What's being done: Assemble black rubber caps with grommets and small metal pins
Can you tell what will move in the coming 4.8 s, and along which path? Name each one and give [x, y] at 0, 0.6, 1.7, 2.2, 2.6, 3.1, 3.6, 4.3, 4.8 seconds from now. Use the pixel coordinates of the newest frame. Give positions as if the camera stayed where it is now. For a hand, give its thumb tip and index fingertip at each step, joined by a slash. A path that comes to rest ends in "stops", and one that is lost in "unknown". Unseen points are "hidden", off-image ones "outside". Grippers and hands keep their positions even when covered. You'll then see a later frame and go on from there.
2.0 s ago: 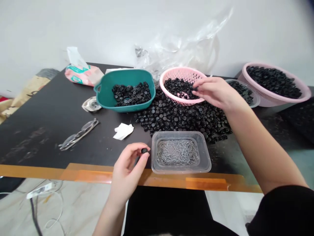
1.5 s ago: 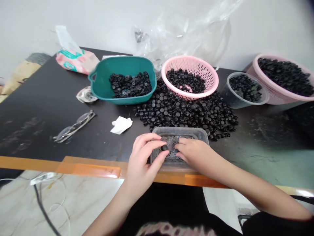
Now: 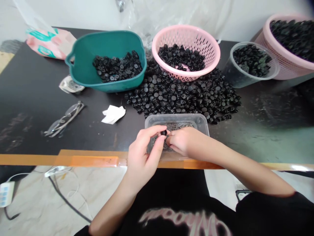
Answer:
black rubber grommet: [163, 132] [177, 142] [172, 145] [175, 145] [175, 143] [177, 143] [178, 145] [182, 145] [183, 147]
black rubber cap: hidden [199, 135] [183, 139] [185, 133] [181, 138] [185, 140] [185, 144] [188, 146] [187, 147]
small metal spring pin: hidden [185, 139] [175, 143] [179, 142] [180, 141] [181, 142] hidden hidden hidden
left hand: [161, 139]/[165, 128] [174, 146]/[177, 140] [170, 150]/[178, 137] [171, 151]/[176, 142] [172, 148]/[181, 141] [173, 146]/[184, 138] [176, 149]/[185, 140] [177, 148]/[186, 140] [179, 148]/[186, 141]
right hand: [171, 143]/[171, 147] [183, 138]/[186, 139] [188, 142]/[184, 132] [189, 138]/[188, 128] [183, 143]/[186, 134] [187, 145]/[188, 134] [185, 149]/[187, 138] [190, 149]/[190, 140] [190, 146]/[191, 140]

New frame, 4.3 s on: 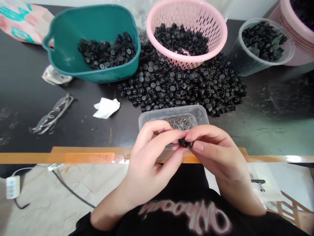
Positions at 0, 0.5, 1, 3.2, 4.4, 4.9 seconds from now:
left hand: [177, 144]/[187, 136] [178, 144]/[187, 137] [174, 144]/[182, 142] [122, 59]/[113, 52] [112, 60]/[112, 52] [157, 132]/[160, 127]
right hand: [192, 146]/[192, 136] [191, 144]/[193, 137] [187, 149]/[175, 134] unknown

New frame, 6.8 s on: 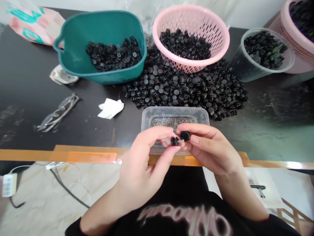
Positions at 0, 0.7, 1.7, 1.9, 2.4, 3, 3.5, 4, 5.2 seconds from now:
black rubber grommet: [174, 141] [180, 141] [186, 148] [185, 148] [185, 147] [185, 144] [180, 142] hidden hidden
black rubber cap: [185, 136] [186, 139] [192, 148] [191, 148] [188, 146] [188, 141] [182, 141] hidden hidden
left hand: [171, 146]/[178, 132] [177, 143]/[182, 140] [180, 147]/[192, 137] [181, 146]/[192, 138] [179, 145]/[192, 139] [206, 157]/[196, 118] [197, 166]/[193, 115] [126, 65]/[120, 62] [126, 55]/[121, 51]
right hand: [188, 140]/[183, 128] [187, 143]/[186, 132] [194, 148]/[201, 148] [194, 149]/[200, 147] [190, 151]/[196, 140] [184, 144]/[205, 149] [176, 153]/[181, 142] [179, 60]/[177, 62] [183, 43]/[181, 59]

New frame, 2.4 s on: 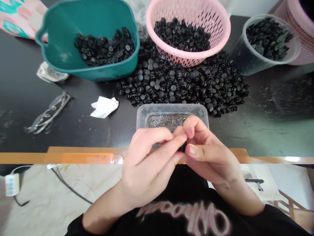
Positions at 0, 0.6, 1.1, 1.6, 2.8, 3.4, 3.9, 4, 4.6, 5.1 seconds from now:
black rubber grommet: [182, 148] [182, 144] [176, 143] hidden hidden hidden hidden hidden hidden hidden
black rubber cap: [185, 147] [185, 142] [178, 142] hidden hidden hidden hidden hidden hidden hidden
black rubber cap: hidden hidden hidden hidden hidden hidden [200, 87] [200, 118] [204, 135] [207, 141]
left hand: [176, 146]/[189, 139] [205, 158]/[194, 116] [195, 169]/[190, 113] [119, 59]/[112, 56] [118, 48]/[112, 44] [168, 121]/[172, 124] [164, 122]/[164, 126] [168, 127]/[165, 128] [171, 143]/[184, 134] [168, 144]/[180, 134]
right hand: [187, 153]/[194, 140] [180, 146]/[203, 150] [172, 155]/[177, 144] [176, 53]/[173, 55] [180, 34]/[178, 51] [175, 39]/[174, 49] [196, 82]/[195, 79] [192, 110]/[193, 117] [183, 138]/[181, 140] [180, 145]/[183, 147]

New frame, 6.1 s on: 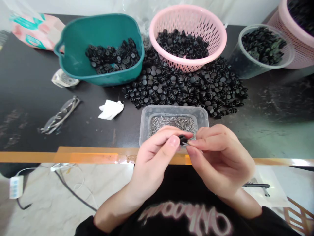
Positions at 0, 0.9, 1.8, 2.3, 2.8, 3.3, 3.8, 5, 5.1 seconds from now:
black rubber grommet: [183, 140] [170, 135] [178, 138] [179, 137] [184, 146] [182, 147] [180, 147] [183, 158] [185, 158]
black rubber cap: hidden [194, 136] [185, 136] [183, 136] [187, 146] [188, 147] [187, 145] [187, 156] [189, 158]
small metal spring pin: [189, 141] [176, 135] hidden hidden hidden hidden hidden hidden hidden
left hand: [178, 136]/[196, 138] [169, 139]/[173, 131] [174, 143]/[181, 133] [177, 142]/[183, 135] [184, 154]/[193, 136] [180, 148]/[190, 143] [179, 146]/[187, 141] [187, 161]/[198, 150] [188, 162]/[197, 149]
right hand: [185, 147]/[191, 152] [187, 143]/[187, 136] [181, 145]/[186, 131] [182, 142]/[184, 128] [191, 149]/[186, 128] [191, 146]/[185, 134] [188, 144]/[181, 133] [185, 160]/[178, 151] [187, 162]/[176, 162]

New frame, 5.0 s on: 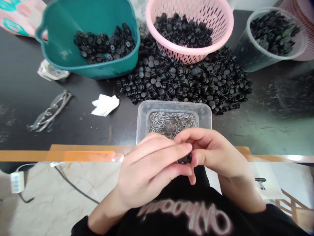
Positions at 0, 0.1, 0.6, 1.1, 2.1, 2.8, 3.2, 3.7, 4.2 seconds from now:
black rubber grommet: [183, 159] [185, 161] [183, 151] [190, 108] hidden hidden hidden hidden hidden
black rubber cap: [188, 157] [190, 160] [186, 149] [193, 108] hidden hidden hidden hidden hidden
black rubber grommet: hidden hidden hidden hidden hidden [98, 50] [120, 82] [154, 131] [165, 137]
left hand: [187, 163]/[201, 152] [188, 164]/[200, 151] [205, 171]/[203, 121] [182, 141]/[178, 102] [120, 66]/[113, 67] [110, 55]/[107, 56] [131, 126]/[133, 124] [152, 133]/[159, 129] [164, 139]/[172, 134]
right hand: [185, 162]/[178, 151] [188, 165]/[176, 165] [179, 156]/[177, 155] [186, 119]/[183, 102] [175, 54]/[177, 51] [179, 40]/[178, 40] [175, 121]/[171, 124] [177, 124]/[176, 131] [175, 125]/[171, 129]

